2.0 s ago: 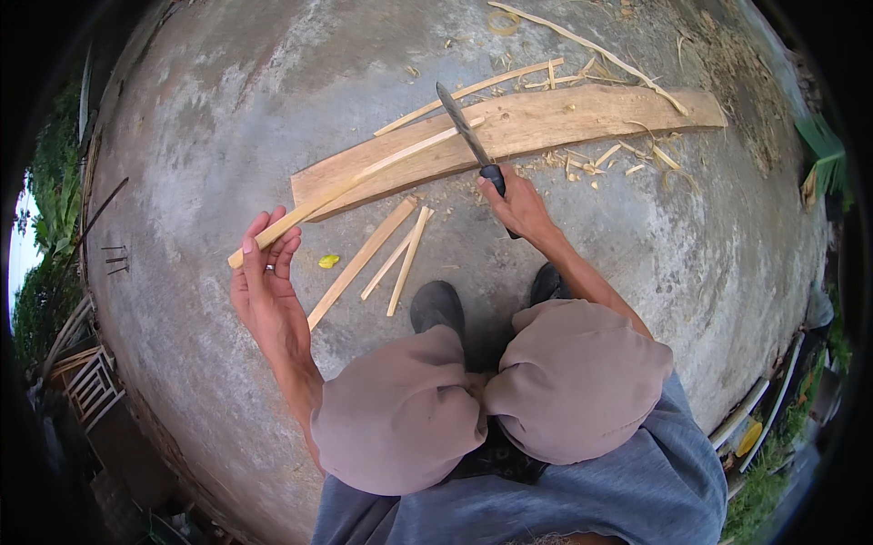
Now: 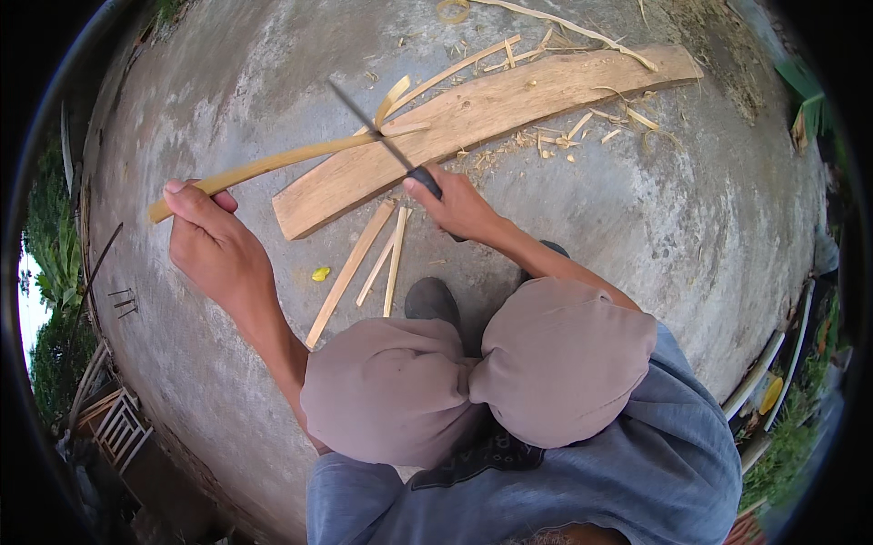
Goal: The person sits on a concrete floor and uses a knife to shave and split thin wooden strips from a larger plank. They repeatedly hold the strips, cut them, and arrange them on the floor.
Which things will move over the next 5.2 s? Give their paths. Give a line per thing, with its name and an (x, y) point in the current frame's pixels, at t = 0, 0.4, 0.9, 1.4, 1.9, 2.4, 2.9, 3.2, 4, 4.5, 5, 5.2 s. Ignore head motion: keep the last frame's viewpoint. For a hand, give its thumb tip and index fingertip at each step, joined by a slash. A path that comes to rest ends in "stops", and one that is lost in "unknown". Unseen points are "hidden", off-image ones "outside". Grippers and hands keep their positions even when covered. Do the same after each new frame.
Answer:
black-handled knife: (398, 155) (429, 157) (420, 160) (420, 163) (463, 165) (440, 169) (465, 169) (402, 170) (372, 180) (461, 165) (491, 163) (499, 163)
long thin wooden strip: (289, 157) (292, 161) (282, 161) (297, 160) (303, 162) (297, 166) (296, 152) (299, 153) (296, 156) (298, 156) (312, 219) (371, 212)
left hand: (178, 185)/(225, 200) (175, 184)/(219, 197) (168, 187)/(214, 204) (149, 207)/(210, 191) (153, 213)/(217, 200) (163, 192)/(215, 191) (153, 190)/(204, 147) (166, 189)/(217, 172) (148, 240)/(210, 191) (153, 235)/(215, 195) (226, 291)/(232, 279) (299, 279)/(299, 279)
right hand: (407, 183)/(424, 197) (424, 181)/(437, 193) (432, 180)/(448, 197) (421, 179)/(429, 202) (461, 174)/(469, 197) (449, 176)/(458, 201) (468, 169)/(462, 199) (407, 189)/(416, 208) (401, 200)/(418, 213) (455, 177)/(463, 199) (493, 182)/(503, 197) (502, 181)/(512, 193)

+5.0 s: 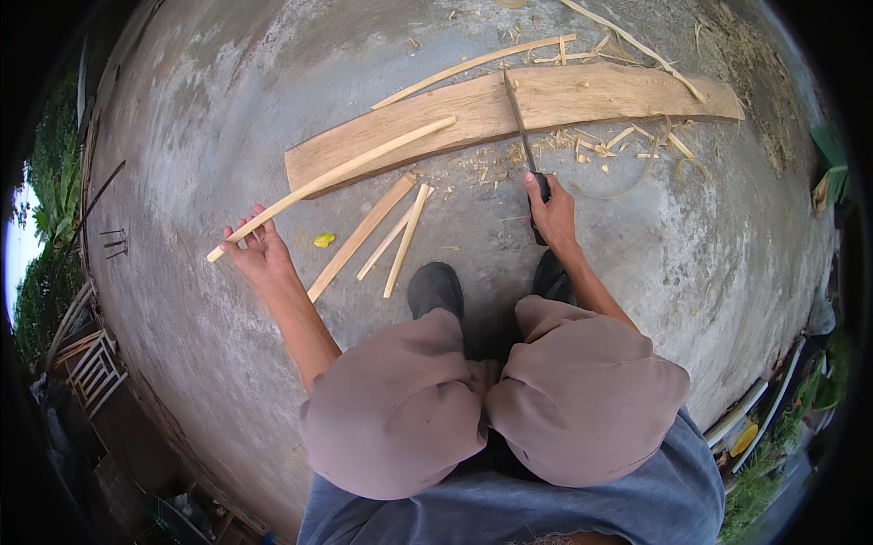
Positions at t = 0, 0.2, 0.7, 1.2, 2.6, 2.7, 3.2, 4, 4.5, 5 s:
black-handled knife: (529, 155) (536, 156) (546, 137) (466, 172) (577, 131) (578, 137) (578, 137) (579, 125) (483, 137) (398, 138)
long thin wooden strip: (327, 178) (389, 182) (365, 197) (352, 148) (393, 263) (390, 252) (433, 131) (420, 217) stops
short thin wooden strip: (393, 234) (393, 234) (393, 234) (393, 234) (393, 234) (393, 234) (402, 230) (406, 182) (385, 137) (397, 132)
left hand: (222, 242)/(231, 230) (302, 240)/(302, 239) (269, 197)/(272, 193) (388, 150)/(399, 140) (425, 271)/(425, 256) (431, 259)/(431, 243) (395, 250)/(389, 243) (390, 194)/(393, 172) (341, 148)/(344, 148) (360, 135)/(364, 161)
right hand: (526, 175)/(532, 193) (536, 176)/(541, 190) (525, 172)/(545, 176) (462, 208)/(475, 207) (553, 168)/(574, 152) (509, 213)/(516, 189) (512, 194)/(514, 189) (580, 179)/(597, 146) (494, 177)/(505, 163) (418, 182)/(429, 174)

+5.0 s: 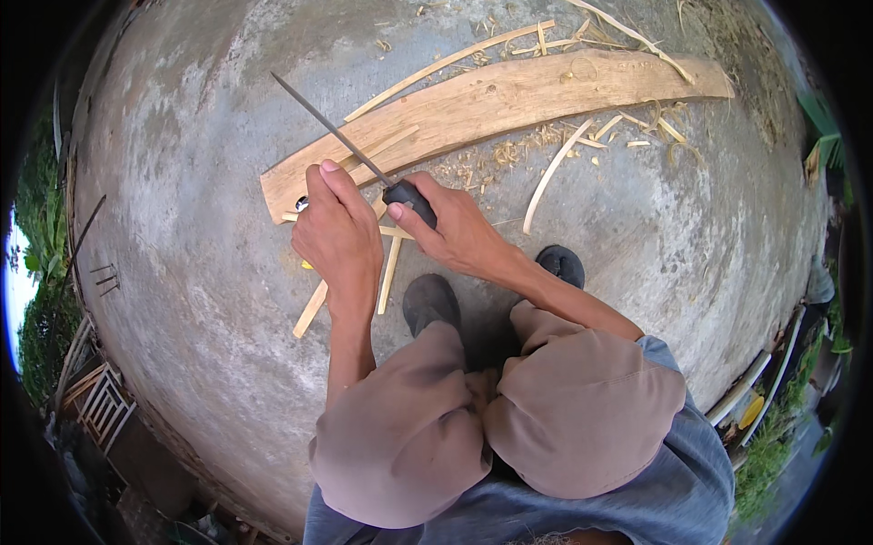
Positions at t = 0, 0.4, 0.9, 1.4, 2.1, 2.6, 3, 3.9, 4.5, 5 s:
black-handled knife: (370, 165) (384, 153) (384, 153) (382, 165) (438, 159) (448, 164) (456, 147) (525, 113) (451, 167) (402, 178)
short thin wooden strip: (368, 155) (363, 159) (348, 165) (357, 162) (352, 159) (381, 146) (408, 146) (389, 199) (370, 201) (366, 181)
left hand: (329, 164)/(337, 188) (325, 165)/(337, 187) (321, 161)/(339, 184) (313, 166)/(330, 190) (304, 162)/(320, 190) (389, 169)/(391, 178) (409, 188)/(424, 198) (389, 246)/(387, 232) (356, 248)/(346, 231) (341, 219)/(340, 207)
right hand: (397, 205)/(408, 191) (392, 197)/(407, 188) (401, 194)/(416, 188) (415, 182)/(432, 179) (432, 175)/(449, 185) (424, 202)/(443, 195) (463, 180)/(481, 170) (527, 138)/(544, 132) (455, 185)/(473, 190) (412, 209)/(432, 209)

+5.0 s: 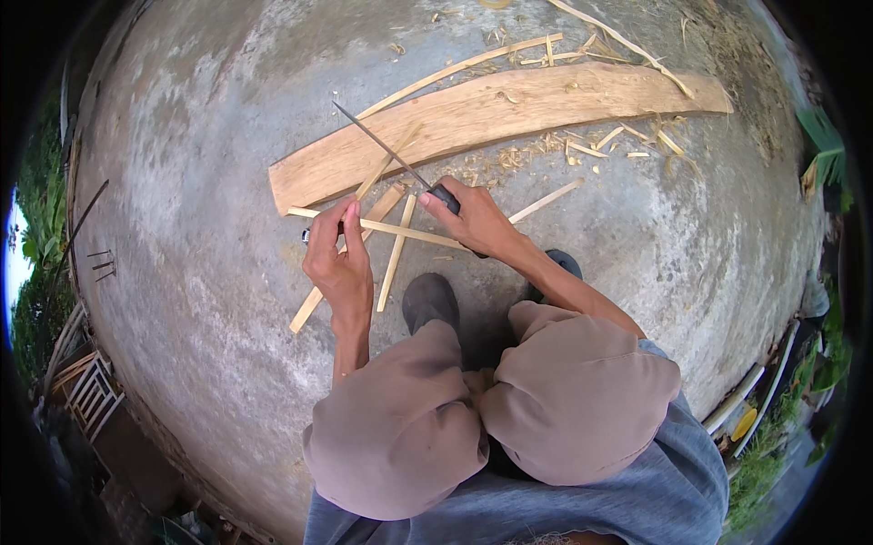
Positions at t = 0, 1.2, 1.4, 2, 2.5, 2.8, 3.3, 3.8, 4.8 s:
black-handled knife: (412, 173) (402, 172) (403, 166) (438, 151) (460, 146) (432, 179) (463, 165) (471, 154) (456, 174)
short thin wooden strip: (377, 174) (354, 169) (357, 165) (363, 177) (394, 155) (424, 148) (428, 170) (431, 177) (379, 180)
left hand: (350, 210)/(349, 199) (319, 182)/(328, 188) (320, 181)/(332, 189) (294, 161)/(304, 172) (396, 177)/(413, 183) (411, 182)/(425, 198) (409, 205)/(429, 222) (412, 213)/(433, 234) (309, 150)/(318, 142)
right hand: (419, 205)/(437, 208) (405, 206)/(427, 207) (412, 200)/(434, 205) (425, 190)/(449, 169) (446, 191)/(463, 179) (462, 196)/(472, 187) (484, 190)/(497, 185) (492, 180)/(500, 177) (455, 215)/(464, 209)

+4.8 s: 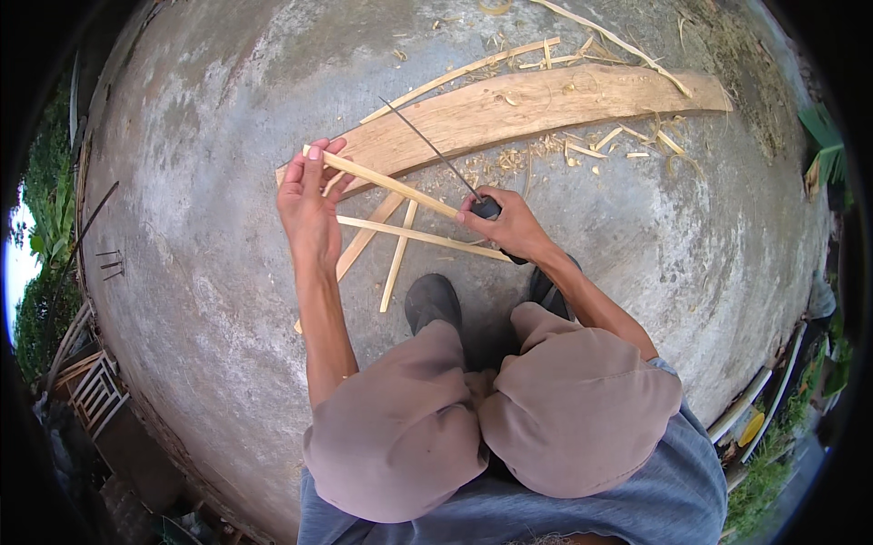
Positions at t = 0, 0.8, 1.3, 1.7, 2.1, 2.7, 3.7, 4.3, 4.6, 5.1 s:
black-handled knife: (457, 174) (423, 186) (446, 186) (398, 195) (443, 174) (460, 180) (509, 124) (454, 216) (452, 207) (461, 180)
short thin wooden strip: (382, 180) (362, 150) (357, 158) (366, 160) (362, 153) (354, 117) (449, 166) (418, 202) stops
left hand: (314, 149)/(324, 142) (330, 162)/(331, 154) (312, 174)/(323, 165) (327, 173)/(337, 174) (316, 163)/(329, 166) (384, 123)/(389, 123) (432, 219)/(451, 232) (403, 210)/(415, 196) stops
right hand: (456, 214)/(465, 210) (426, 205)/(432, 216) (449, 190)/(447, 212) (416, 214)/(427, 219) (439, 185)/(448, 208) (455, 202)/(465, 209) (510, 154)/(522, 149) (478, 238)/(488, 227) (480, 220)/(490, 209) (476, 210)/(484, 201)

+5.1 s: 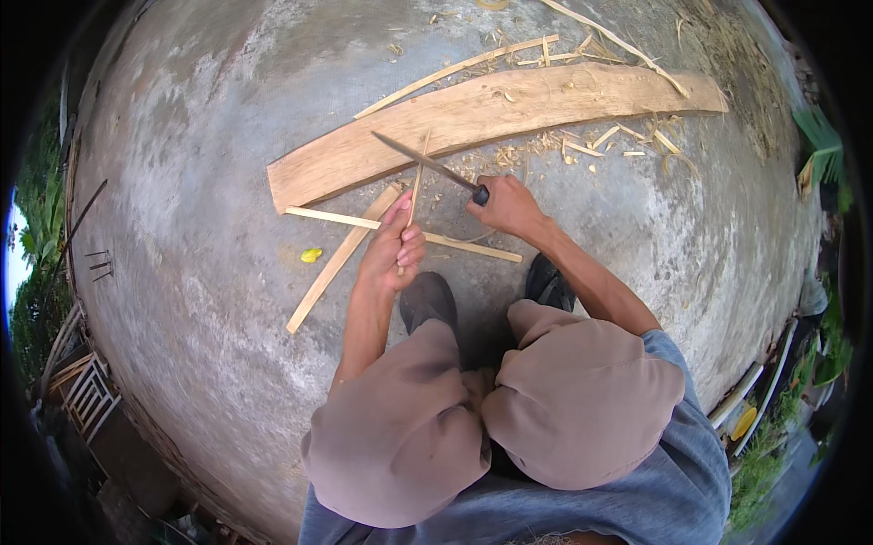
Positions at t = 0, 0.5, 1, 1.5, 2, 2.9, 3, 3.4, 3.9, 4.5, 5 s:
black-handled knife: (456, 177) (452, 176) (441, 196) (467, 155) (466, 171) (434, 178) (439, 171) (384, 194) (399, 175) (405, 178) (390, 184)
short thin wooden strip: (413, 202) (409, 202) (411, 202) (414, 201) (334, 146) (349, 212) (334, 195) (338, 182) stops
left hand: (401, 205)/(408, 192) (401, 205)/(409, 193) (404, 204)/(410, 195) (404, 202)/(418, 197) (352, 147)/(337, 142) (303, 205)/(323, 205) (287, 208)/(310, 201) (305, 191)/(331, 213) (310, 189)/(335, 211) (297, 193)/(326, 215) (297, 190)/(326, 212)
right hand: (471, 207)/(479, 198) (472, 203)/(482, 195) (466, 213)/(478, 201) (475, 184)/(491, 181) (462, 193)/(477, 182) (436, 188)/(443, 207) (439, 184)/(443, 206) (391, 213)/(404, 229) (394, 195)/(408, 206) (404, 191)/(420, 207) (398, 207)/(419, 212)

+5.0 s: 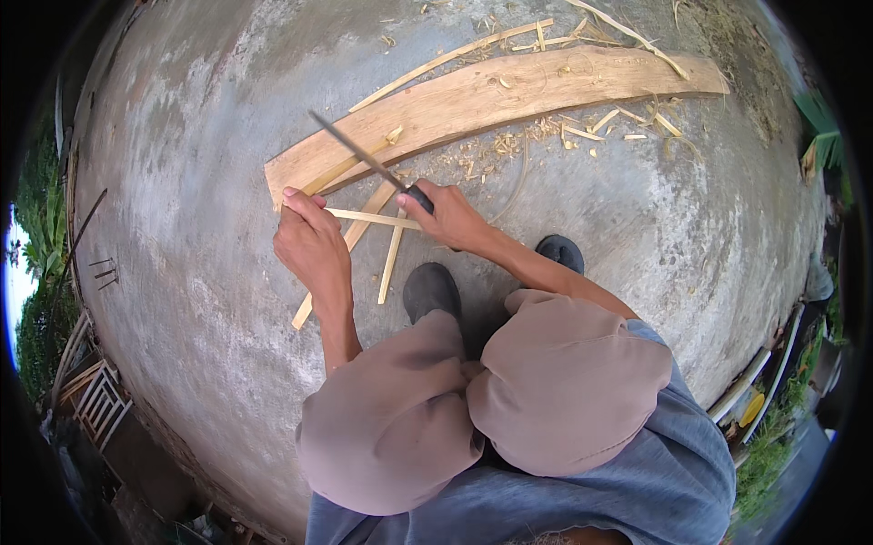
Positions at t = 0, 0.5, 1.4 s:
black-handled knife: (390, 177) (413, 183) (427, 169)
short thin wooden strip: (331, 174) (355, 209) (345, 198)
left hand: (295, 188)/(326, 208) (338, 235)/(345, 235) (314, 232)/(330, 234)
right hand: (399, 200)/(420, 204) (411, 202)/(429, 207) (430, 198)/(449, 192)

